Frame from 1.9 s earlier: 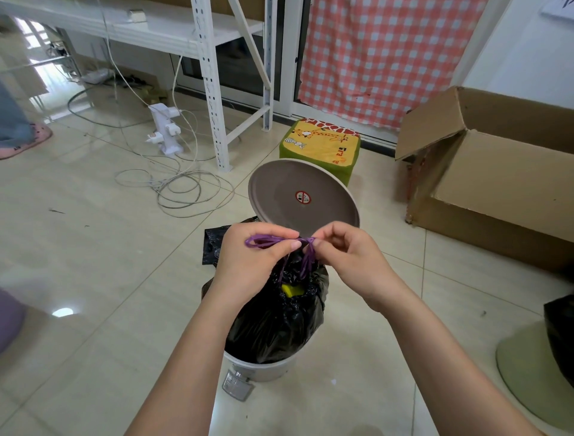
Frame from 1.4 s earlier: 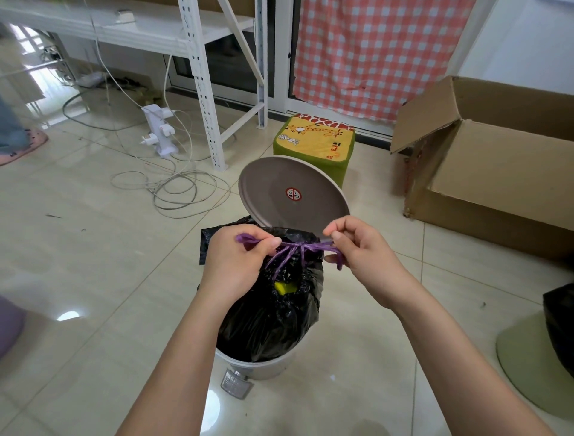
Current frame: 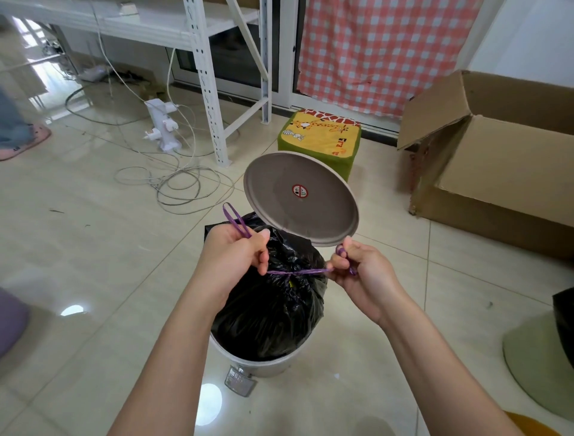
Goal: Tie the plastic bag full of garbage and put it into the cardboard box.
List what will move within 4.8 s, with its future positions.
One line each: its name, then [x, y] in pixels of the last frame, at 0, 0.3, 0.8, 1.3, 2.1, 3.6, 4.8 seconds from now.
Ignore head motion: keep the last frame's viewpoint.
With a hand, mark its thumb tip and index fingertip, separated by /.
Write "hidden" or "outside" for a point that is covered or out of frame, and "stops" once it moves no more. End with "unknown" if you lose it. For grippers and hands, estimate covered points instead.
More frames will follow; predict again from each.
full black garbage bag with purple drawstring: [271, 304] [273, 309] [276, 311] [272, 311] [271, 313] [271, 313] [278, 318]
left hand: [267, 231]/[262, 251] [287, 227]/[288, 237] [312, 269]/[308, 262] [303, 258]/[304, 259] [295, 260]/[291, 249] [281, 271]/[289, 267] [303, 283]/[300, 274]
right hand: [342, 246]/[342, 254] [341, 216]/[332, 239] [335, 207]/[321, 230] [306, 245]/[296, 237] [292, 264]/[297, 259] [297, 276]/[299, 270] [301, 279]/[302, 264]

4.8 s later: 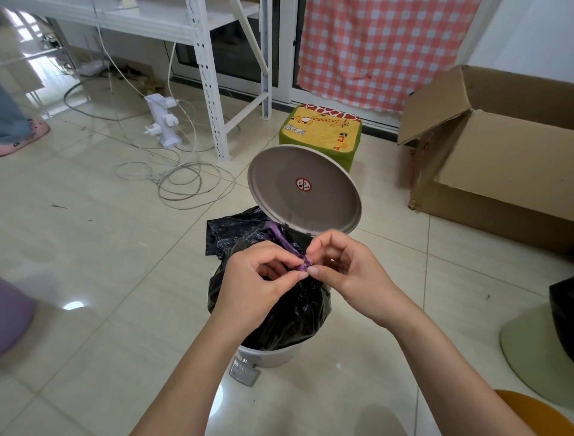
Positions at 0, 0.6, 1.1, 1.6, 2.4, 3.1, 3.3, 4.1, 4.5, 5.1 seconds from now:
full black garbage bag with purple drawstring: [285, 306] [278, 297] [276, 291] [271, 288] [271, 261] [272, 151] [318, 42] hidden hidden outside
left hand: [309, 273]/[306, 263] [280, 280]/[274, 282] [256, 263]/[251, 228] [243, 263]/[247, 243] [225, 227]/[227, 221] [192, 104]/[194, 76] outside unknown
right hand: [307, 269]/[308, 255] [348, 259]/[339, 257] [351, 271]/[353, 266] [302, 312]/[316, 280] [330, 252]/[323, 241] [375, 128]/[375, 96] outside unknown

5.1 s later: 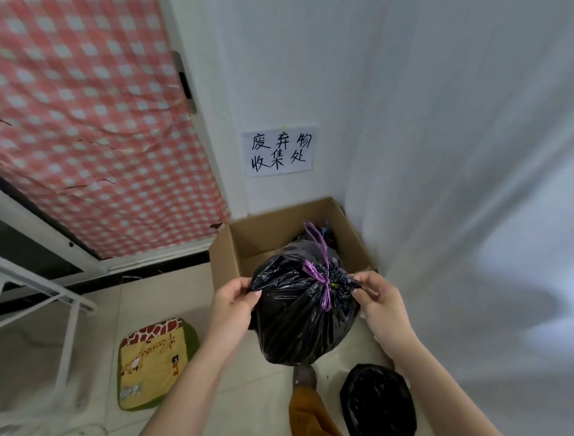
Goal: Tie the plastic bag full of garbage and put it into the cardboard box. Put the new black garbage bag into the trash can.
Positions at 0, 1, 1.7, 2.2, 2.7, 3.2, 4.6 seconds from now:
full black garbage bag with purple drawstring: [302, 304] [277, 240] [276, 253] [264, 258] [264, 258] [264, 258] hidden
left hand: [256, 292]/[265, 287] [253, 223]/[257, 218] [266, 235]/[265, 233] [259, 247]/[254, 229] [260, 256]/[255, 237] [249, 295]/[237, 275] outside
right hand: [353, 290]/[347, 287] [301, 229]/[298, 225] [294, 247]/[294, 242] [286, 253]/[291, 232] [282, 257]/[281, 234] [275, 283]/[266, 259] outside

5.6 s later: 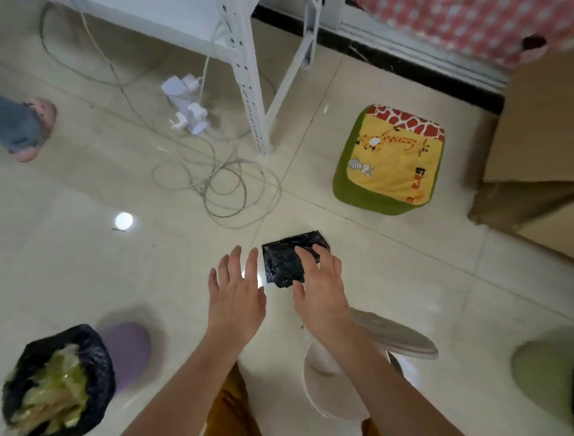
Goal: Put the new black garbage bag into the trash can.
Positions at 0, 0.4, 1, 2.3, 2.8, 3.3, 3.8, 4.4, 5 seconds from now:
new empty black garbage bag: [289, 257] [289, 257] [289, 257] [268, 363] [269, 366] [291, 392] [309, 428] outside outside
left hand: [261, 284]/[251, 244] [249, 268]/[251, 242] [249, 294]/[253, 268] [240, 390]/[248, 378] [226, 395]/[225, 407] outside outside outside outside
right hand: [296, 279]/[299, 243] [278, 275]/[286, 254] [272, 295]/[286, 279] [296, 401]/[282, 389] [301, 390]/[300, 362] [338, 433]/[342, 393] outside/[371, 418] outside outside

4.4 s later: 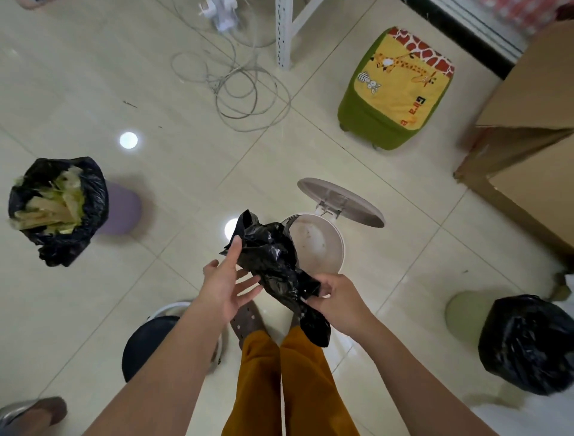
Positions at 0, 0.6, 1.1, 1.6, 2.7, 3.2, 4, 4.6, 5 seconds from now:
new empty black garbage bag: [276, 265] [296, 279] [301, 283] [307, 293] [315, 281] [319, 289] [323, 290] [322, 281] [323, 259]
left hand: [242, 237]/[224, 253] [288, 302]/[288, 285] [266, 307]/[266, 301] [252, 319]/[263, 302] [253, 286]/[258, 288] [244, 290]/[260, 285] [251, 285]/[255, 277] [283, 281]/[269, 251] [321, 280]/[296, 228]
right hand: [304, 298]/[297, 287] [315, 265]/[316, 262] [328, 293]/[326, 295] [350, 305]/[348, 289] [368, 293]/[363, 292] [389, 313]/[378, 289] [383, 304]/[392, 306] [377, 307]/[373, 282] [364, 288]/[376, 264]

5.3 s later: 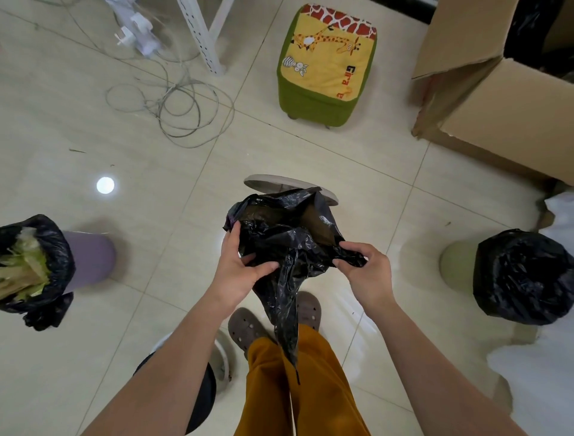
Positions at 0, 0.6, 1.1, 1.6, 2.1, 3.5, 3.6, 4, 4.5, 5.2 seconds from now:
new empty black garbage bag: [287, 250] [292, 248] [295, 248] [298, 240] [300, 263] [281, 250] [283, 245] [295, 251] [286, 265] [268, 251]
left hand: [278, 264]/[241, 218] [306, 292]/[248, 235] [315, 285]/[262, 230] [274, 254]/[251, 209] [255, 253]/[262, 242] [222, 230]/[227, 227] [224, 226]/[229, 224] [242, 232]/[248, 233] [226, 247]/[232, 251] [238, 235]/[244, 219]
right hand: [336, 259]/[340, 244] [338, 261]/[342, 238] [338, 260]/[340, 239] [350, 265]/[349, 246] [342, 275]/[343, 251] [337, 271]/[333, 262] [339, 268]/[336, 259] [341, 269]/[339, 260] [327, 285]/[330, 276] [301, 271]/[300, 266]

